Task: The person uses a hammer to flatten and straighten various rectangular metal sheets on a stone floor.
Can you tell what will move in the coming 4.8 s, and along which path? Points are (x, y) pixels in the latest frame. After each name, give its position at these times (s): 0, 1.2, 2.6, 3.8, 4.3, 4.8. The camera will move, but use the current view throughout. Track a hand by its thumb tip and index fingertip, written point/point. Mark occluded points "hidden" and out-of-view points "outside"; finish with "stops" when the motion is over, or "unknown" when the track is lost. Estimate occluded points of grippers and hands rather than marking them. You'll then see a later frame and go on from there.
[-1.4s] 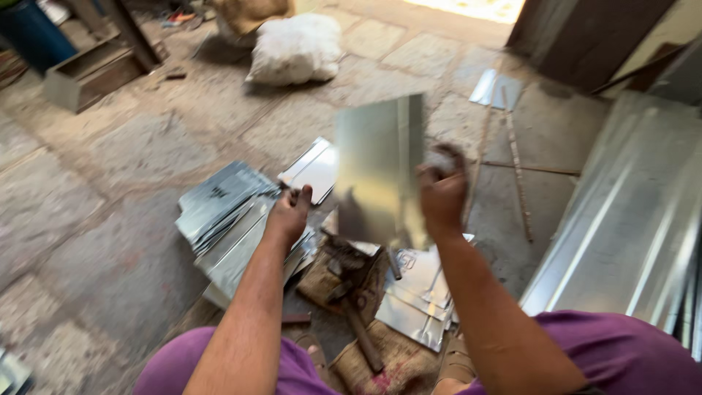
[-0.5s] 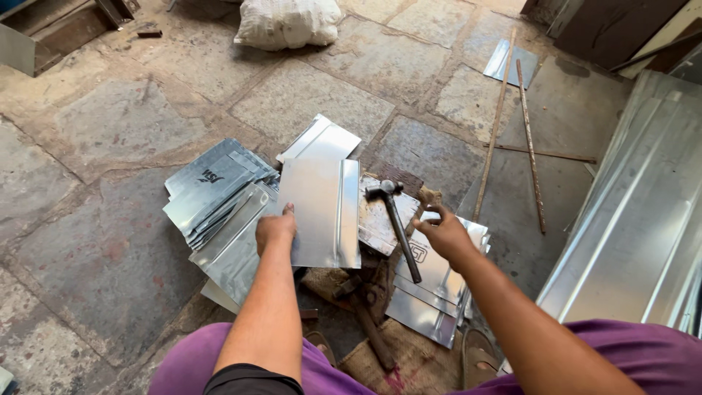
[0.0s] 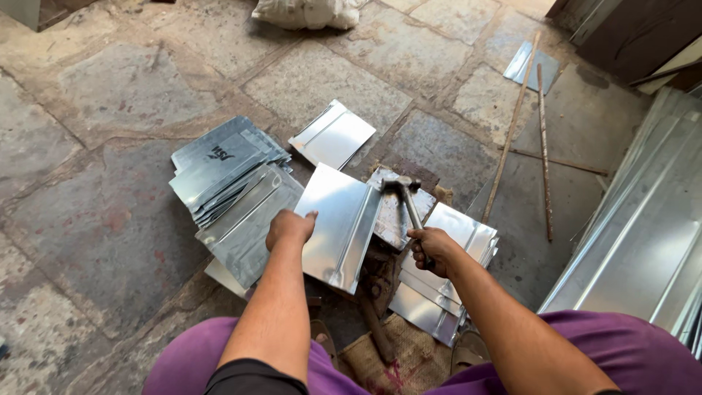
ridged rectangular metal sheet: (336, 227) (351, 237) (357, 232) (362, 227) (359, 222) (355, 217)
ball-peen hammer: (409, 205) (569, 181) (628, 201) (611, 131) (451, 173) (413, 220)
left hand: (317, 214)/(296, 224) (333, 226)/(307, 231) (343, 230)/(310, 217) (351, 237)/(321, 204) (350, 229)/(319, 198) (345, 227)/(314, 198)
right hand: (412, 233)/(409, 242) (492, 224)/(497, 222) (497, 214)/(505, 213) (514, 193)/(520, 193) (459, 230)/(464, 222) (432, 259)/(434, 250)

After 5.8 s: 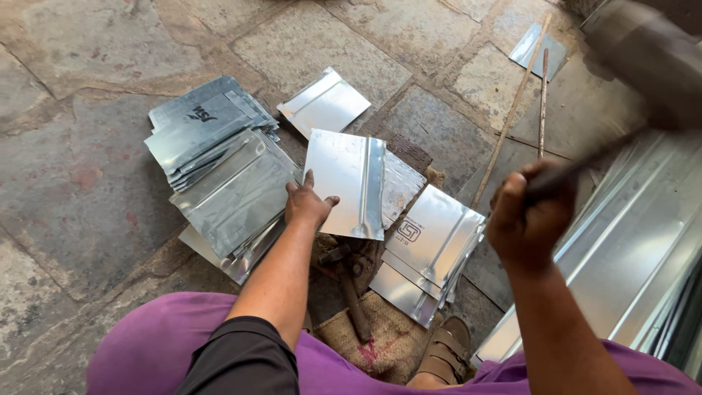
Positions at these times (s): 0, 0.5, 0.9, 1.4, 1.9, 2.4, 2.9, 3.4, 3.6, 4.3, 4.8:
ball-peen hammer: (620, 137) (451, 137) (403, 209) (583, 211) (549, 124) (428, 181) (407, 203) (535, 193) (401, 219) (414, 209) (397, 220)
right hand: (505, 185)/(512, 183) (452, 200)/(456, 192) (429, 240)/(432, 228) (481, 213)/(488, 210) (492, 195)/(495, 196) (441, 228)/(443, 222) (426, 253)/(427, 245) (476, 216)/(488, 200) (413, 239)/(417, 231) (419, 233)/(420, 241) (410, 229)/(409, 229)

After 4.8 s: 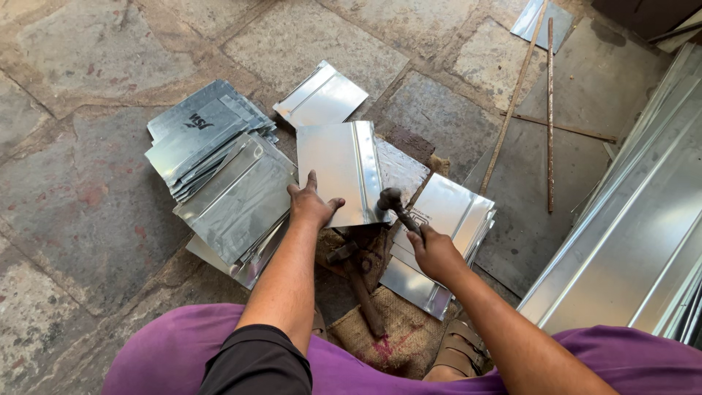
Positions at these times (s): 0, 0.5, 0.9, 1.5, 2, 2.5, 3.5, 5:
ridged rectangular metal sheet: (340, 174) (343, 176) (346, 177) (347, 182) (347, 183) (347, 184) (347, 190) (347, 194)
ball-peen hammer: (401, 214) (439, 194) (475, 148) (487, 142) (436, 153) (410, 188) (466, 183) (407, 176)
left hand: (347, 202)/(308, 171) (346, 205)/(309, 173) (347, 207)/(312, 174) (348, 213)/(314, 178) (348, 214)/(314, 179) (348, 217)/(314, 178) (347, 221)/(316, 183) (344, 228)/(316, 186)
right hand: (415, 223)/(415, 223) (429, 212)/(426, 217) (468, 192)/(454, 192) (472, 188)/(461, 192) (448, 189)/(437, 199) (425, 207)/(425, 223) (453, 201)/(445, 204) (418, 197)/(421, 219)

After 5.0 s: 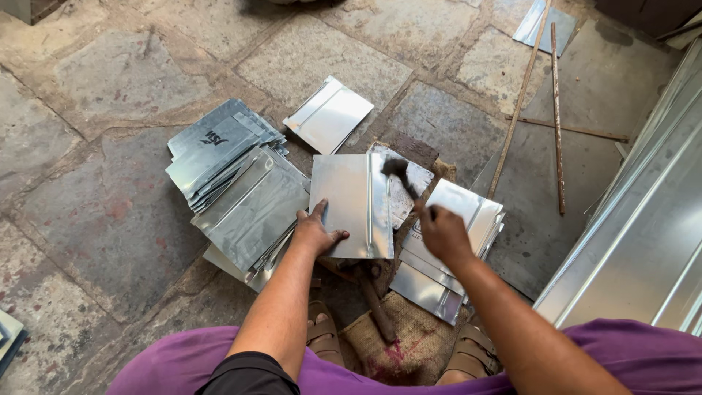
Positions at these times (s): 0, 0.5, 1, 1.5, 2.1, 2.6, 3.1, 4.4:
ridged rectangular metal sheet: (351, 205) (352, 210) (351, 214) (353, 214) (353, 218) (353, 217) (352, 216) (352, 224)
ball-peen hammer: (407, 185) (403, 204) (462, 187) (482, 141) (482, 140) (444, 127) (406, 177) (409, 157)
left hand: (350, 239)/(321, 200) (349, 241)/(322, 201) (350, 244)/(322, 204) (349, 245)/(323, 205) (348, 250)/(324, 208) (348, 251)/(324, 207) stops
right hand: (418, 204)/(423, 227) (416, 215)/(415, 224) (441, 202)/(436, 206) (455, 182)/(450, 186) (457, 178)/(449, 186) (450, 169)/(441, 188) (420, 198)/(423, 215) (424, 183)/(425, 196)

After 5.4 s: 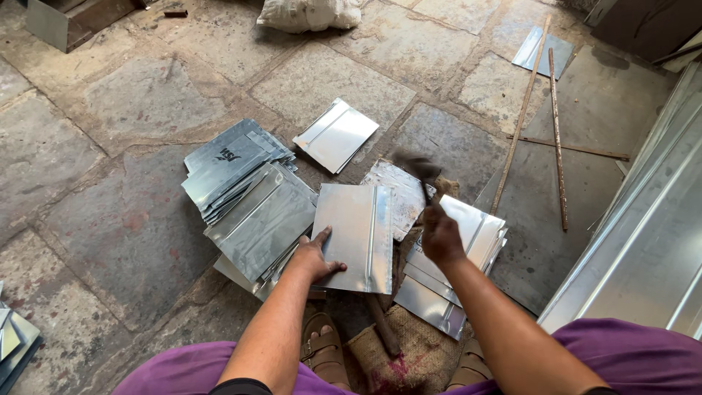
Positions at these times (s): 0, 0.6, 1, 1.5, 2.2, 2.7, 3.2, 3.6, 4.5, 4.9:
ridged rectangular metal sheet: (353, 238) (353, 239) (358, 239) (358, 239) (365, 238) (363, 240) (364, 241) (364, 238) (366, 203) (381, 209)
ball-peen hammer: (424, 185) (437, 175) (474, 90) (413, 175) (426, 164) (407, 186) (478, 163) (424, 133) (498, 150) (555, 159)
left hand: (346, 272)/(327, 226) (345, 274)/(327, 227) (347, 276)/(332, 226) (351, 275)/(337, 225) (358, 271)/(340, 223) (357, 272)/(340, 224) (358, 271)/(340, 224) (359, 271)/(341, 223) (345, 187)/(339, 194) (342, 205)/(348, 201)
right hand: (427, 208)/(425, 211) (437, 197)/(431, 204) (467, 161)/(456, 174) (423, 202)/(425, 216) (431, 199)/(432, 212) (421, 212)/(422, 213) (440, 190)/(441, 190) (430, 183)/(432, 186) (472, 172)/(475, 182) (522, 167)/(528, 181)

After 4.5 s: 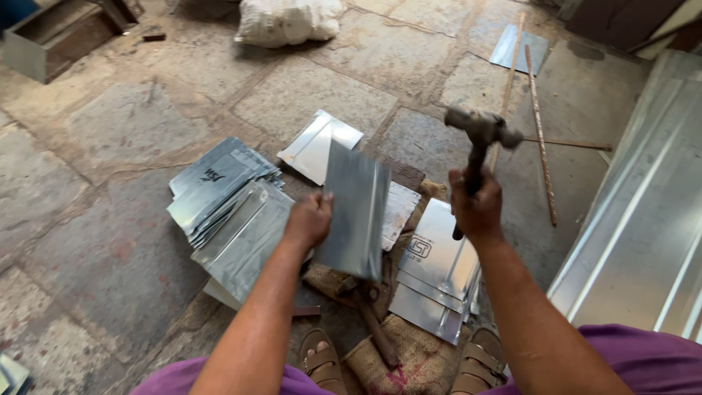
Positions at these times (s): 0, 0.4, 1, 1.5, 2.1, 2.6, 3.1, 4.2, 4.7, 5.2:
ridged rectangular metal sheet: (353, 211) (369, 216) (369, 215) (353, 203) (353, 202) (352, 201) (350, 202) (352, 202) (359, 199) (354, 206)
ball-peen hammer: (478, 151) (533, 157) (438, 177) (581, 197) (466, 173) (413, 208) (415, 207) (386, 250) (455, 209) (441, 168)
left hand: (332, 196)/(326, 203) (329, 214)/(335, 210) (341, 216)/(331, 233) (332, 202)/(313, 219) (332, 200)/(314, 218) (330, 199)/(313, 218) (329, 199)/(312, 217) (330, 200)/(313, 218) (335, 201)/(312, 216) (335, 206)/(317, 222)
right hand: (454, 175)/(458, 184) (502, 167)/(509, 181) (439, 202)/(447, 188) (518, 216)/(523, 189) (449, 211)/(454, 193) (420, 235)/(423, 216) (422, 238)/(424, 221) (400, 264)/(399, 244) (431, 227)/(433, 214) (441, 202)/(447, 181)

